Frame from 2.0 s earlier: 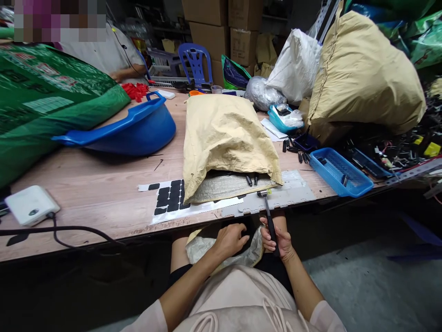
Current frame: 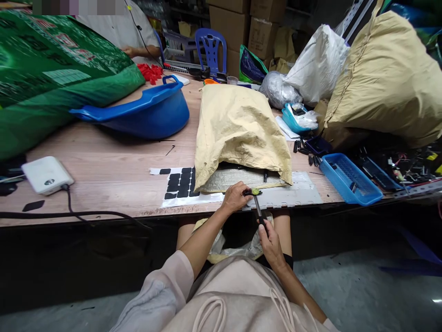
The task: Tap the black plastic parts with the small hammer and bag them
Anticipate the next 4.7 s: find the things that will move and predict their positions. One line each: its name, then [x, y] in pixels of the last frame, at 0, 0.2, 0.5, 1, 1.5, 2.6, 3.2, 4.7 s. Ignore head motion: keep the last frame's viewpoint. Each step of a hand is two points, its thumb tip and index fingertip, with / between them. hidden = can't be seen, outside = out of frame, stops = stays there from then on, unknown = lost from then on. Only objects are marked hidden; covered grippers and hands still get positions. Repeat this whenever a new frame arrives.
small hammer with black handle: [259, 212] [264, 215] [277, 216] [276, 218] [276, 218] [272, 216] [267, 212] [278, 216]
black plastic part: [247, 192] [250, 192] [253, 190] [247, 231] hidden hidden hidden hidden
black plastic part: [265, 176] [265, 176] [265, 176] [265, 176] [265, 176] [251, 194] [250, 194] [256, 231]
left hand: [250, 196]/[250, 193] [250, 196]/[250, 193] [250, 191]/[250, 193] [244, 232]/[244, 230] [246, 232]/[244, 232] [250, 197]/[250, 194] [252, 197]/[252, 194] [254, 231]/[254, 228]
right hand: [260, 228]/[255, 219] [262, 229]/[258, 223] [278, 229]/[269, 223] [281, 229]/[271, 222] [279, 228]/[271, 221] [269, 228]/[265, 220] [267, 225]/[265, 216] [278, 224]/[271, 216]

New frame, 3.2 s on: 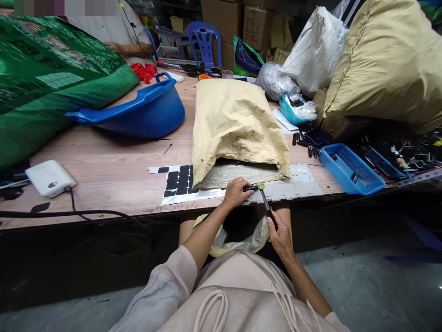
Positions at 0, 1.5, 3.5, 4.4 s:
small hammer with black handle: [267, 206] [278, 209] stops
black plastic part: [249, 188] [256, 224] hidden hidden
left hand: [251, 191]/[251, 188] [255, 224]/[255, 222] unknown
right hand: [268, 219]/[266, 209] [278, 217]/[271, 210] stops

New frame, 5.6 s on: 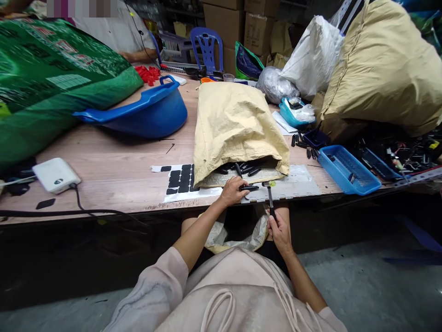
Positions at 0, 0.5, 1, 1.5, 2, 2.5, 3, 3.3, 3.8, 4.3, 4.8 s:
small hammer with black handle: [271, 206] [263, 206] [261, 206] [274, 210] [275, 211] [275, 211] [275, 210] [271, 208] [267, 203] [260, 205] [276, 205]
black plastic part: [250, 188] [246, 188] [245, 187] [248, 188] [248, 221] hidden hidden hidden hidden hidden hidden
black plastic part: [238, 170] [238, 170] [238, 170] [238, 170] [238, 170] [238, 172] [242, 178] [247, 187] [247, 186] [245, 187] [249, 188]
left hand: [247, 191]/[248, 187] [247, 191]/[248, 187] [247, 191]/[247, 187] [246, 192]/[247, 187] [246, 223]/[247, 220] [243, 178]/[241, 180] [243, 181]/[241, 179] [247, 189]/[247, 186] [248, 190]/[248, 187] [248, 190]/[247, 187] [247, 186]/[247, 187]
right hand: [269, 215]/[266, 210] [263, 218]/[262, 209] [260, 218]/[258, 211] [276, 217]/[268, 213] [278, 217]/[270, 213] [278, 217]/[269, 212] [278, 216]/[269, 213] [270, 217]/[265, 210] [267, 214]/[265, 205] [262, 214]/[259, 207] [276, 212]/[270, 211]

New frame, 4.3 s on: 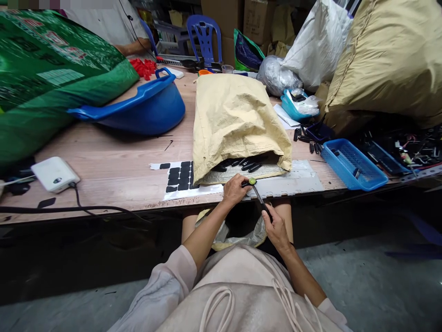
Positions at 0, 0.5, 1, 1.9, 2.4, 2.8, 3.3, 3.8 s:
small hammer with black handle: [262, 202] [278, 201] [278, 203] [278, 203] [270, 197] [264, 203] [269, 198] [268, 200]
right hand: [264, 211]/[261, 203] [278, 209]/[272, 207] [279, 209]/[272, 209] [278, 208]/[272, 208] [272, 210]/[269, 203] [268, 216]/[266, 202] [272, 213]/[270, 199] [270, 215]/[269, 200]

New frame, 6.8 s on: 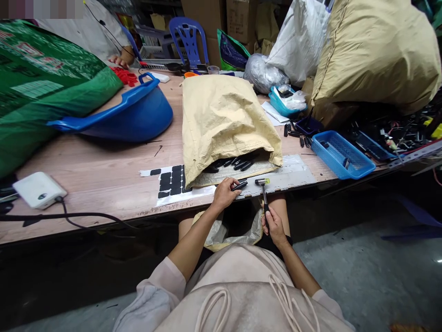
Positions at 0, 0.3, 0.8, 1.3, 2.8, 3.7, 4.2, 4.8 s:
small hammer with black handle: [266, 203] [266, 203] [266, 203] [264, 203] [259, 197] [274, 201] [273, 201] [261, 199]
black plastic part: [240, 185] [239, 186] [245, 218] hidden hidden hidden hidden hidden
left hand: [238, 192]/[239, 186] [238, 192]/[239, 186] [243, 222]/[244, 219] [248, 192]/[250, 190] [243, 184]/[244, 180] [240, 186]/[241, 182] stops
right hand: [265, 211]/[260, 206] [265, 211]/[260, 206] [265, 211]/[260, 207] [265, 211]/[259, 206] [262, 209]/[259, 199] [277, 209]/[268, 205] [274, 210]/[267, 204] [265, 208]/[261, 200]

